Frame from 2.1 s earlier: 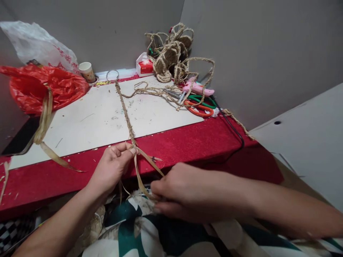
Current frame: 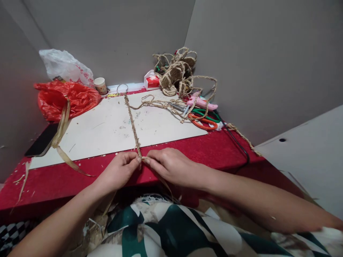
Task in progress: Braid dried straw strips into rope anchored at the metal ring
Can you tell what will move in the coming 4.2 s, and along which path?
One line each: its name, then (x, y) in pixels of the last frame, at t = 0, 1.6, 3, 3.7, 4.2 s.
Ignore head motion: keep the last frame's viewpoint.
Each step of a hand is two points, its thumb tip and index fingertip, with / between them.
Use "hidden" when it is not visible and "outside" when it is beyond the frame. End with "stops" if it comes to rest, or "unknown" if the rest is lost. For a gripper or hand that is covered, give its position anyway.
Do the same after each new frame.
braided straw rope with loose ends: (137, 142) (122, 99) (127, 118) (130, 115) (131, 114)
left hand: (145, 157)/(143, 169) (127, 120)/(125, 126) (123, 106)/(123, 114) (122, 105)/(122, 113) (129, 108)/(128, 114)

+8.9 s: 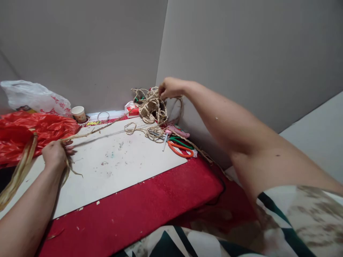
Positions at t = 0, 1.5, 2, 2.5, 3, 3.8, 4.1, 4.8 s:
braided straw rope with loose ends: (86, 134) (115, 145) (116, 145) (111, 134) (114, 137) (114, 138) (111, 140) (106, 137)
left hand: (65, 145)/(67, 143) (102, 146)/(102, 151) (102, 145)/(101, 151) (102, 145)/(101, 152) (102, 145)/(102, 152) (102, 147)/(102, 152) (101, 147)/(102, 152) (97, 139)/(100, 143)
right hand: (162, 98)/(159, 97) (138, 124)/(135, 120) (137, 125)/(136, 123) (143, 85)/(145, 87) (151, 75)/(149, 78) (156, 99)/(163, 102) (123, 130)/(123, 131) (114, 134)/(111, 134)

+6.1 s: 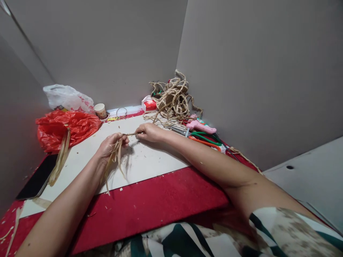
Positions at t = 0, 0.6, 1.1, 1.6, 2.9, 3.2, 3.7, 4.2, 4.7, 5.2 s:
braided straw rope with loose ends: (130, 134) (134, 132) (130, 128) (137, 136) (136, 135) (138, 136) (138, 137) (142, 141) (136, 132) (128, 124)
left hand: (123, 135)/(122, 137) (134, 140)/(130, 145) (126, 135)/(124, 140) (134, 142)/(133, 149) (133, 144)/(132, 150) (136, 148)/(140, 146) (137, 151)/(138, 153) (138, 150)/(138, 153) (137, 144)/(140, 148) (129, 130)/(131, 128)
right hand: (138, 136)/(135, 137) (138, 126)/(138, 127) (139, 130)/(138, 132) (138, 137)/(142, 138) (138, 135)/(136, 131) (137, 137)/(137, 138) (141, 141)/(142, 142) (141, 137)/(145, 139) (135, 122)/(138, 124) (126, 117)/(127, 119)

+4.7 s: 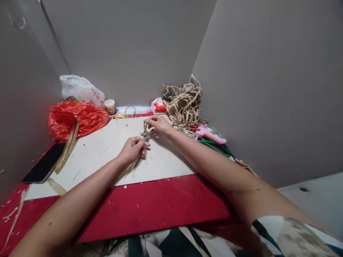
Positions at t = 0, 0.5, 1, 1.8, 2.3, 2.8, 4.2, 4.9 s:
braided straw rope with loose ends: (145, 131) (136, 122) (134, 122) (134, 120) (134, 119) (135, 121) stops
left hand: (146, 143)/(148, 147) (137, 129)/(140, 126) (135, 125)/(138, 122) (136, 126)/(139, 126) (135, 126)/(136, 127) stops
right hand: (145, 121)/(148, 123) (135, 115)/(135, 117) (135, 117)/(135, 118) (135, 125)/(139, 128) (135, 127)/(136, 127) (135, 126)/(139, 127) (136, 127)/(138, 128) (140, 126)/(140, 130)

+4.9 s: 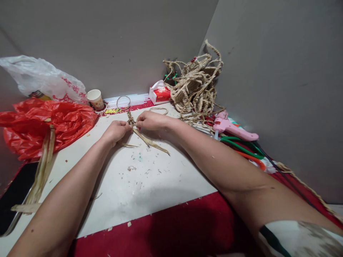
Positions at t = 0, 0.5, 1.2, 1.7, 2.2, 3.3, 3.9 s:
left hand: (132, 128)/(131, 131) (132, 128)/(125, 131) (131, 128)/(130, 132) (131, 130)/(127, 135) (124, 123)/(126, 123) (134, 129)/(132, 134) (133, 129)/(130, 131)
right hand: (137, 126)/(138, 131) (132, 136)/(132, 138) (128, 125)/(133, 133) (130, 127)/(133, 128) (131, 128)/(132, 129) (134, 129)/(137, 134) (131, 124)/(141, 130)

